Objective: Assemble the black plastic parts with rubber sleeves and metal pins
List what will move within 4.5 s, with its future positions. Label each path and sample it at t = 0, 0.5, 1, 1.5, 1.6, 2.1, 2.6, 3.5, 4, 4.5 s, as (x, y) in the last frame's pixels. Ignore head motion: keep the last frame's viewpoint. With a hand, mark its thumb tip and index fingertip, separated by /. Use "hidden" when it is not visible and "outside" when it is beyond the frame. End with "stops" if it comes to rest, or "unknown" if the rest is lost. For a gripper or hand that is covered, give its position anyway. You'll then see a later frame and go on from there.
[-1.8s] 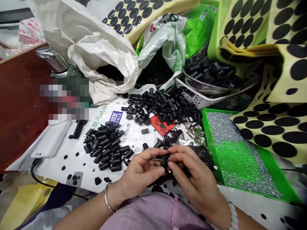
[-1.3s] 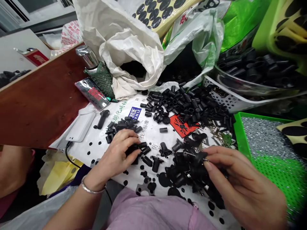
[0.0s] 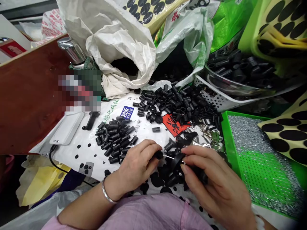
black plastic disc with metal pin: (177, 162) (175, 170) (174, 169) (175, 169) (175, 172) (174, 166) (174, 166) (175, 162) (175, 175) (177, 170)
black plastic sleeve: (158, 155) (162, 162) (167, 166) (167, 167) (166, 169) (167, 164) (166, 163) (168, 161) (167, 172) (168, 167)
left hand: (157, 157)/(163, 150) (162, 167)/(172, 153) (171, 172)/(176, 161) (170, 174)/(169, 172) (170, 176)/(168, 174) (169, 170)/(168, 165) (170, 170)/(170, 165) (171, 168)/(172, 163) (172, 182)/(164, 182) (171, 174)/(173, 173)
right hand: (187, 167)/(184, 162) (191, 181)/(180, 172) (187, 179)/(177, 167) (190, 185)/(174, 164) (191, 185)/(173, 167) (186, 176)/(173, 155) (185, 166)/(178, 163) (183, 178)/(174, 150) (187, 182)/(168, 163) (185, 181)/(171, 156)

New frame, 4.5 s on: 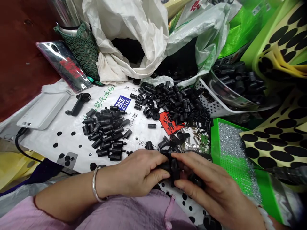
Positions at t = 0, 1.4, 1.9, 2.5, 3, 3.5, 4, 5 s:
black plastic disc with metal pin: (174, 171) (192, 166) (192, 166) (188, 165) (175, 135) (168, 131) (165, 129) (161, 127)
black plastic sleeve: (165, 166) (179, 164) (178, 173) (175, 174) (181, 144) (175, 137) (171, 135) (167, 133)
left hand: (169, 174)/(168, 173) (199, 184)/(212, 154) (204, 185)/(207, 157) (186, 178)/(207, 151) (170, 143)/(179, 127) (165, 137)/(168, 123) (161, 135)/(165, 121) (158, 132)/(160, 120)
right hand: (181, 182)/(172, 156) (186, 175)/(184, 168) (187, 176)/(190, 166) (182, 171)/(185, 161) (181, 149)/(179, 140) (176, 141)/(173, 133) (176, 134)/(172, 152) (178, 125)/(160, 141)

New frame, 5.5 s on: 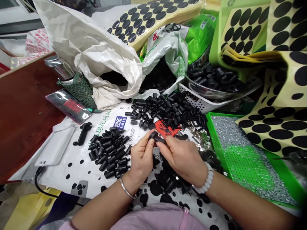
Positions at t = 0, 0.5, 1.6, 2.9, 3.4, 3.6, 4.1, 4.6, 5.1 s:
black plastic disc with metal pin: (153, 137) (160, 139) (166, 155) (157, 139) (156, 138) (184, 142) hidden hidden hidden
black plastic sleeve: (160, 141) (166, 143) (157, 160) (163, 143) (163, 140) (192, 144) hidden hidden hidden
left hand: (153, 139)/(155, 131) (157, 145)/(160, 132) (167, 164)/(169, 144) (157, 144)/(158, 132) (156, 145)/(156, 131) (158, 144)/(156, 128) (148, 135)/(148, 127) (143, 134)/(144, 126) (143, 134)/(143, 126)
right hand: (159, 144)/(165, 149) (166, 145)/(165, 147) (177, 154)/(169, 144) (161, 145)/(162, 143) (162, 139)/(161, 143) (189, 147)/(185, 147) (191, 130)/(187, 130) (186, 120)/(187, 119) (179, 126)/(180, 126)

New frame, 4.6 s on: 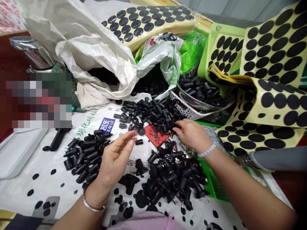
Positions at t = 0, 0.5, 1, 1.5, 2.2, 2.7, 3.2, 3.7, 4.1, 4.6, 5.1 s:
metal pin: hidden hidden (179, 137) (186, 136) (178, 151) (168, 169) (165, 174) (165, 170) (165, 172) (171, 168) (187, 163)
left hand: (134, 141)/(134, 132) (133, 141)/(133, 132) (135, 140)/(135, 133) (134, 137)/(134, 130) (139, 183)/(131, 172) (131, 191)/(137, 178) (136, 169)/(136, 163) (113, 179)/(118, 166) (117, 185)/(122, 174) (139, 134)/(136, 130) (152, 131)/(151, 133)
right hand: (175, 127)/(176, 126) (168, 132)/(169, 133) (181, 142)/(182, 146) (191, 137)/(188, 137) unknown

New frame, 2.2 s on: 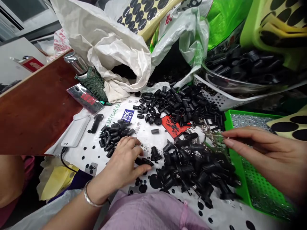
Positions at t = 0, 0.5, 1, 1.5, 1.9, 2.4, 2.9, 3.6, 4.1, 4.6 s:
metal pin: (195, 141) (178, 157) (174, 161) (177, 158) (175, 159) (183, 157) (203, 155) (200, 151) (194, 155) (192, 159)
black plastic disc: (158, 121) (158, 121) (158, 121) (158, 121) (158, 121) (158, 121) (161, 119) (180, 144) (179, 152) (181, 154)
left hand: (151, 165)/(145, 155) (143, 170)/(149, 160) (149, 154)/(150, 148) (130, 158)/(134, 148) (134, 164)/(138, 156) (154, 122)/(151, 119) (167, 120)/(167, 122) (181, 146)/(181, 136) (182, 158)/(188, 140) (185, 160)/(189, 141)

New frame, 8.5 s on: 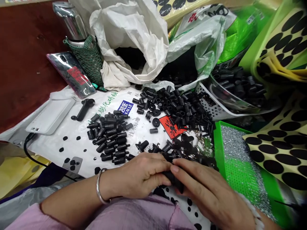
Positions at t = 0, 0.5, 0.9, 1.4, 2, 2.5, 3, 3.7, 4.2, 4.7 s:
black plastic disc: (177, 179) (173, 172) (175, 169) (178, 177) (176, 168) (174, 172) (175, 141) (192, 167) (194, 172) (190, 164)
black plastic sleeve: (167, 175) (166, 171) (168, 168) (170, 172) (169, 165) (166, 179) (168, 148) (180, 173) (181, 175) (177, 165)
left hand: (172, 181)/(175, 183) (167, 175)/(169, 176) (168, 172)/(175, 167) (173, 176)/(174, 176) (169, 168)/(176, 159) (171, 172)/(173, 175) (170, 150)/(172, 136) (191, 182)/(207, 158) (210, 197)/(220, 162) (204, 181)/(203, 152)
right hand: (190, 188)/(173, 171) (174, 187)/(173, 161) (180, 181)/(175, 159) (185, 188)/(175, 163) (179, 178)/(175, 154) (181, 181)/(169, 156) (179, 154)/(175, 139) (190, 168)/(189, 164) (185, 184)/(183, 186) (188, 169)/(187, 161)

